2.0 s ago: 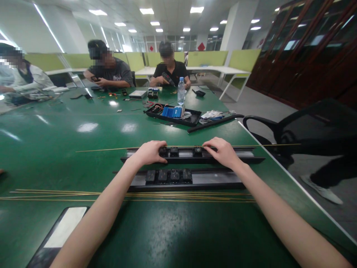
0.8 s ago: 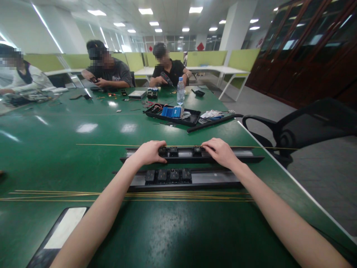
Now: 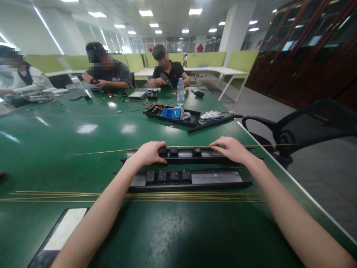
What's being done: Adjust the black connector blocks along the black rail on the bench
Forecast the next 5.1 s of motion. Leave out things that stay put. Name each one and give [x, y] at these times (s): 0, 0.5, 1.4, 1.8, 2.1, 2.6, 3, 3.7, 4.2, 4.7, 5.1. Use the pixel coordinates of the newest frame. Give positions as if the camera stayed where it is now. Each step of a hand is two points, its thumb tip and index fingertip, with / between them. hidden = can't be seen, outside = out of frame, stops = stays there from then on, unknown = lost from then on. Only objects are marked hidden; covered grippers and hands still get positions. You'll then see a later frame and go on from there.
right hand: [213, 147]/[210, 147] [220, 147]/[218, 148] [234, 148]/[232, 148] [243, 148]/[240, 147] [250, 147]/[248, 147] [258, 147]/[255, 146] [261, 147]/[260, 146] [271, 145]/[271, 145] [245, 128]/[242, 125] [205, 147]/[202, 148] [205, 147]/[202, 148]

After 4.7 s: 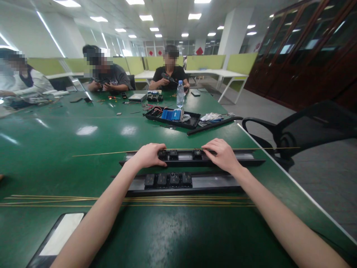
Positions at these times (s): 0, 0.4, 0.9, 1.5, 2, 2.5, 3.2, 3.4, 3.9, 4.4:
right hand: [206, 150]/[202, 150] [205, 150]/[203, 151] [205, 150]/[203, 151] [204, 150]/[202, 151] [204, 150]/[202, 151] [205, 150]/[204, 151] [212, 150]/[210, 150] [213, 150]/[211, 150] [219, 149]/[217, 150] [226, 150]/[225, 151]

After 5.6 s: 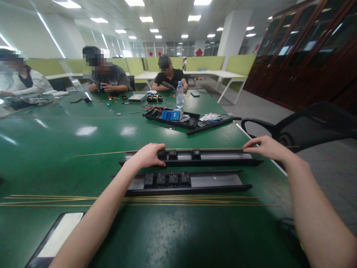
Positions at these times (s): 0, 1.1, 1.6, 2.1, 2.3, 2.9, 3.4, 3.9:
right hand: [245, 150]/[244, 150] [259, 149]/[258, 149] [263, 148]/[263, 149] unknown

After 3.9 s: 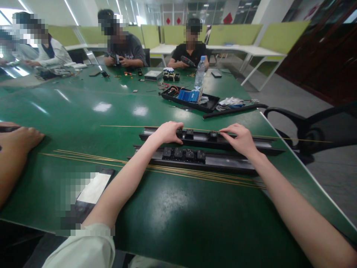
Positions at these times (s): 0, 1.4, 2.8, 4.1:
right hand: [222, 133]/[219, 133] [242, 135]/[242, 136] [266, 138]/[267, 138] [263, 128]/[261, 128]

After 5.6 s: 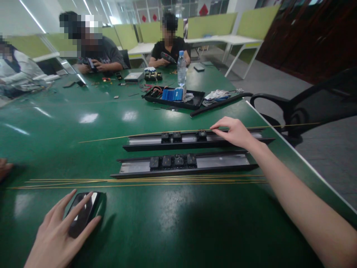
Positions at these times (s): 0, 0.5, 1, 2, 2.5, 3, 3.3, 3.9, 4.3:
right hand: [215, 130]/[211, 131] [222, 129]/[219, 130] [230, 130]/[229, 128] [240, 127]/[241, 127] [240, 128]/[242, 127] [242, 127]/[243, 126] [241, 128]/[243, 126] [245, 126]/[248, 125] [243, 127]/[245, 126]

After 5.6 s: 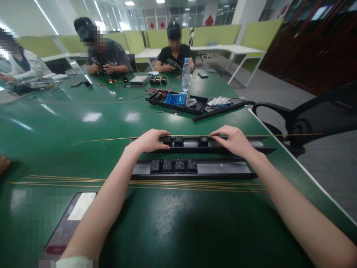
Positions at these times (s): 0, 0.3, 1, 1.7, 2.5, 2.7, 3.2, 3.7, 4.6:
right hand: [214, 137]/[209, 137] [220, 137]/[217, 137] [232, 136]/[232, 137] [245, 137]/[246, 136] [257, 138]/[263, 136] [261, 139]/[264, 136] [249, 126]/[247, 121] [221, 139]/[215, 130] [215, 137]/[209, 136]

